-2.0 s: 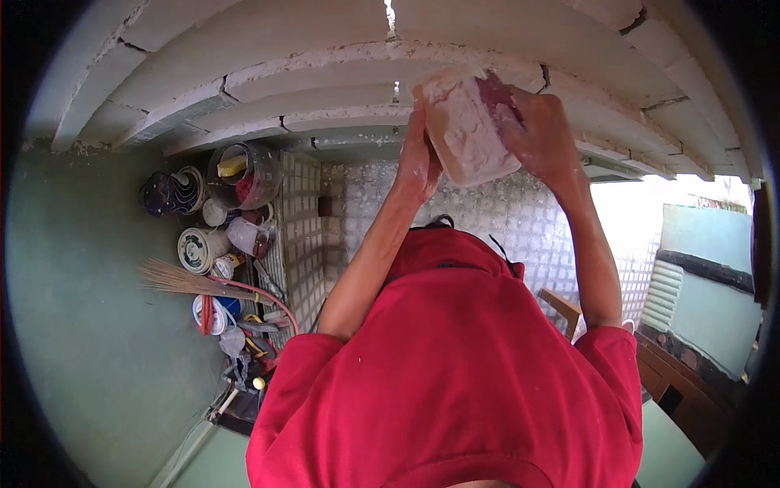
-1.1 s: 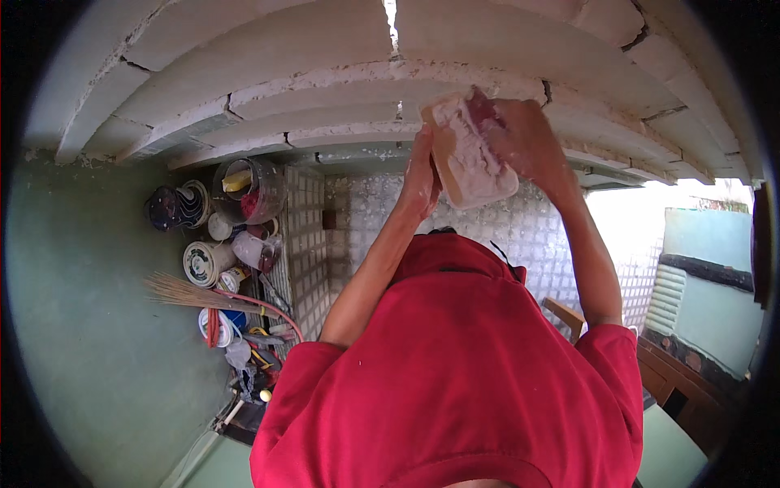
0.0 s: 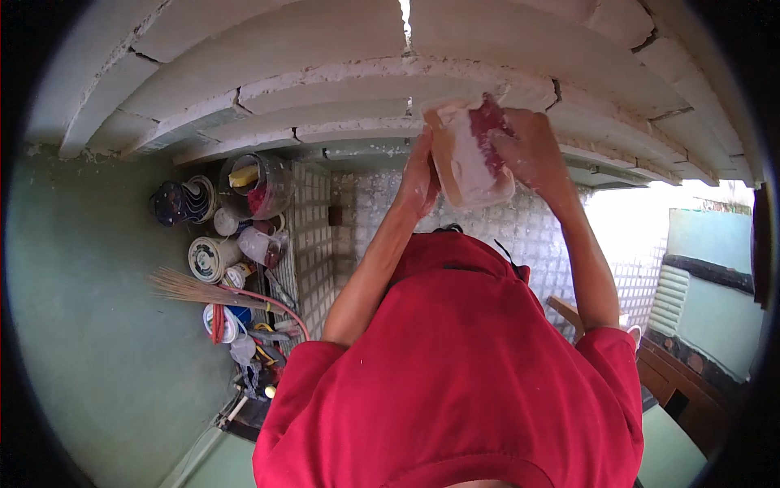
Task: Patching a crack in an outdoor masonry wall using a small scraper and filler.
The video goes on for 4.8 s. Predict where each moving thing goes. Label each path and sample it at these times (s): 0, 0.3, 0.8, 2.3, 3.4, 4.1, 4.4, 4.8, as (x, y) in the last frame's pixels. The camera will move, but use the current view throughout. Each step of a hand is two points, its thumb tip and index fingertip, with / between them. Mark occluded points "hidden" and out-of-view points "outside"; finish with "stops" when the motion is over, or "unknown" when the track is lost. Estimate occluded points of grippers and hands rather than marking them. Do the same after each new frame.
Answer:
square plastic tub of white filler: (469, 155) (465, 151) (464, 152) (437, 104) (435, 111) (389, 95) (365, 121) (351, 143)
red plastic scraper: (489, 129) (477, 133) (478, 145) (504, 78) (469, 170) hidden hidden hidden
left hand: (424, 128)/(450, 125) (425, 126)/(451, 122) (427, 125)/(456, 124) (371, 65)/(416, 58) (359, 73)/(416, 65) (321, 64)/(373, 53) (308, 96)/(354, 82) (296, 126)/(334, 110)
right hand: (497, 135)/(500, 127) (487, 139)/(492, 136) (488, 150)/(490, 144) (524, 87)/(514, 75) (506, 186)/(482, 167) unknown

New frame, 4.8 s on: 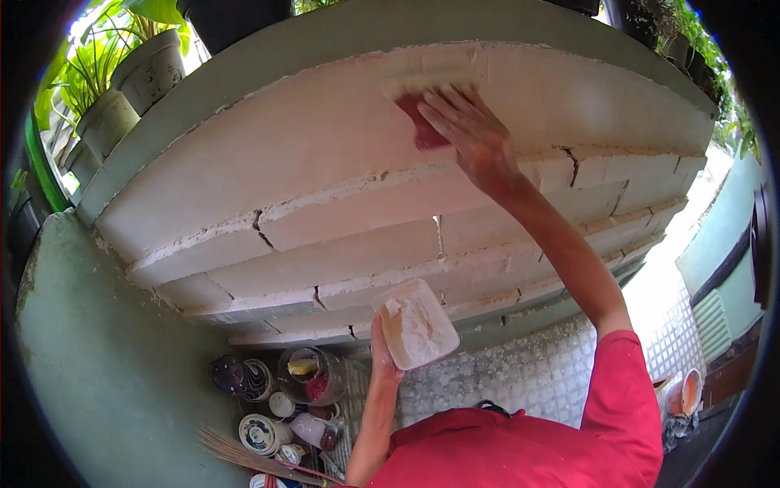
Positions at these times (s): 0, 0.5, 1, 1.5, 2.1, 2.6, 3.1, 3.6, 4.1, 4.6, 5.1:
square plastic tub of white filler: (417, 325) (405, 339) (403, 349) (412, 352) (415, 348) (417, 347) (409, 351) (414, 350) (403, 355) (402, 358) (400, 364)
red plastic scraper: (429, 113) (402, 125) (421, 136) (455, 153) (457, 135) (466, 93) (457, 160) (447, 79) (450, 120) (450, 86) (427, 81)
left hand: (376, 315)/(400, 302) (365, 330)/(391, 316) (365, 341)/(390, 327) (374, 340)/(399, 328) (376, 337)/(400, 326) (377, 336)/(401, 324) (372, 340)/(396, 328) (376, 341)/(399, 329) (366, 345)/(387, 333) stops
right hand: (451, 128)/(424, 106) (426, 140)/(399, 116) (448, 149)/(420, 128) (477, 148)/(459, 137) (475, 120)/(462, 112) (491, 99)/(477, 86) (479, 171)/(465, 148) (483, 90)/(468, 75) (453, 153)/(442, 112) (444, 123)/(439, 81) (429, 119)/(424, 85)

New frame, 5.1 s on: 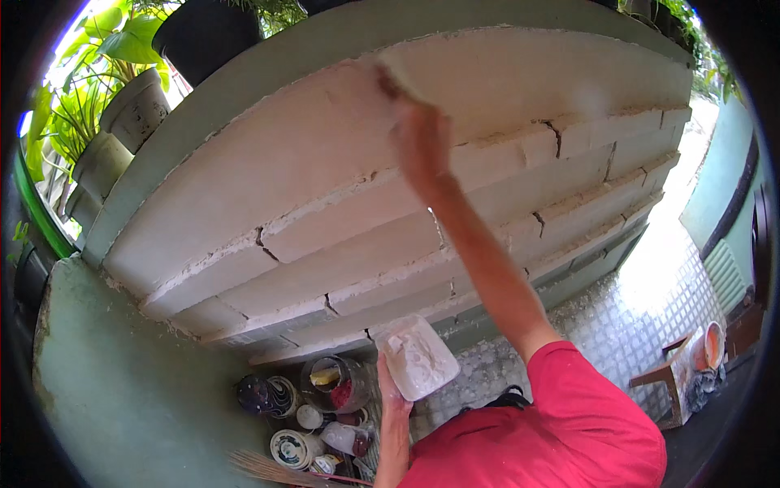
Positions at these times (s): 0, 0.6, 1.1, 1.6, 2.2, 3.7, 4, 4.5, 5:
square plastic tub of white filler: (416, 357) (414, 363) (416, 360) (411, 366) (401, 374) (399, 370) (398, 373) (404, 371) (389, 382)
red plastic scraper: (391, 83) (447, 83) (445, 110) (378, 155) (394, 171) (376, 139) (357, 129) (356, 96) (372, 127)
left hand: (381, 350)/(403, 334) (378, 356)/(399, 342) (379, 355)/(400, 339) (373, 363)/(395, 347) (365, 371)/(384, 353) (364, 370)/(382, 351) (362, 373)/(380, 353) (366, 370)/(385, 353) (352, 383)/(371, 362)
right hand: (400, 118)/(390, 87) (462, 121)/(448, 87) (452, 153)/(442, 120) (402, 158)/(379, 139) (415, 169)/(395, 155) (400, 156)/(376, 129) (358, 111)/(369, 125) (357, 76)/(371, 88) (374, 107)/(386, 110)

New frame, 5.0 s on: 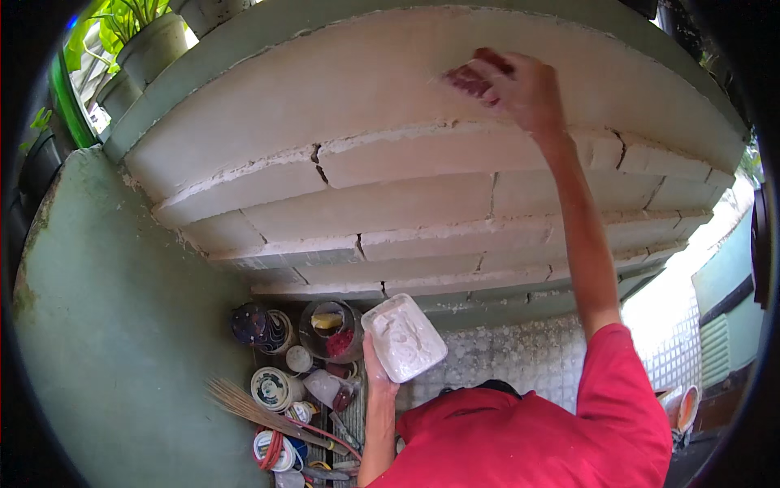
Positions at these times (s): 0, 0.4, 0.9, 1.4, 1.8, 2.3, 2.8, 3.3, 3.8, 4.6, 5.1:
square plastic tub of white filler: (403, 338) (412, 336) (415, 336) (434, 331) (453, 336) (421, 328) (402, 330) (399, 337) (387, 340) (385, 340) (378, 344)
red plastic scraper: (473, 78) (447, 72) (459, 47) (561, 78) (562, 90) (528, 81) (552, 76) (453, 59) (410, 55) (476, 80) (401, 55)
left hand: (367, 330)/(390, 314) (373, 327)/(396, 312) (376, 327)/(400, 311) (397, 324)/(418, 309) (417, 328)/(436, 313) (382, 315)/(404, 304) (366, 315)/(390, 305) (365, 320)/(391, 311) (352, 325)/(379, 313) (349, 327)/(376, 316) (341, 330)/(367, 316)
right hand: (483, 60)/(488, 68) (457, 68)/(464, 60) (468, 48)/(468, 37) (569, 77)/(566, 80) (570, 90)/(573, 82) (519, 91)/(528, 101) (539, 88)/(539, 96) (458, 82)/(457, 81) (425, 79)/(420, 78) (473, 100)/(474, 103) (420, 68)/(414, 53)

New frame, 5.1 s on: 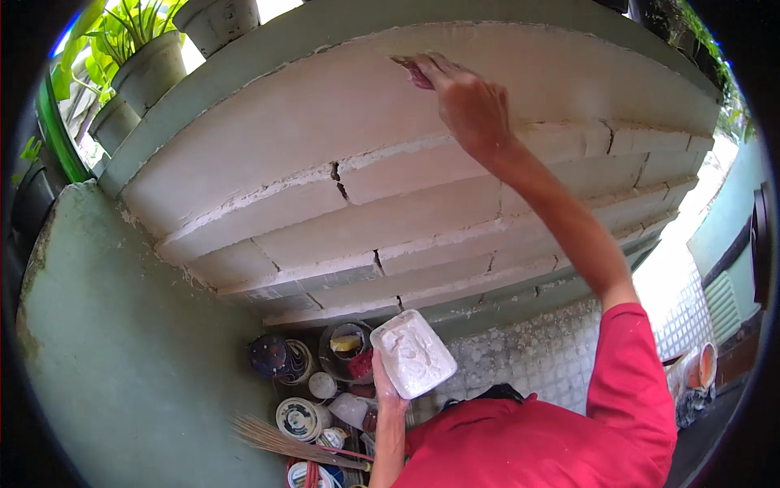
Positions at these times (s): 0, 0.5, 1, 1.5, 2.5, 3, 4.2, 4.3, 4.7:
red plastic scraper: (416, 71) (434, 53) (439, 52) (398, 70) (496, 47) (426, 61) (413, 114) (407, 94) (482, 87)
right hand: (435, 81)/(427, 68) (445, 67)/(434, 46) (457, 76)/(433, 52) (411, 84)/(397, 62) (495, 69)/(489, 47) (431, 85)/(421, 56) (431, 123)/(413, 102) (425, 108)/(406, 86) (481, 101)/(478, 88)

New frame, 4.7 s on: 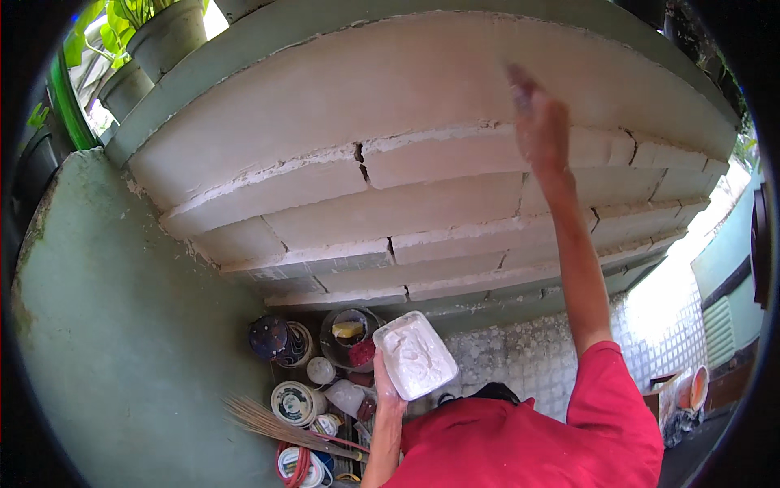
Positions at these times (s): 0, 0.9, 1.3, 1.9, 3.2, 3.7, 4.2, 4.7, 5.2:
square plastic tub of white filler: (416, 355) (425, 358) (421, 362) (416, 363) (403, 368) (409, 364) (421, 362) (434, 365) (466, 341)
red plastic scraper: (519, 83) (454, 44) (397, 80) (434, 61) (492, 63) (390, 73) (353, 74) (509, 188) (507, 313)
left hand: (377, 346)/(401, 330) (387, 347)/(412, 331) (382, 356)/(407, 338) (379, 358)/(401, 340) (364, 363)/(386, 344) (371, 358)/(395, 338) (383, 354)/(408, 337) (395, 357)/(421, 341) (429, 332)/(453, 319)
right hand: (518, 97)/(515, 84) (453, 69)/(447, 43) (396, 88)/(397, 79) (429, 63)/(449, 69) (484, 84)/(484, 78) (404, 101)/(395, 78) (375, 105)/(372, 78) (516, 184)/(510, 177) (517, 309)/(512, 309)

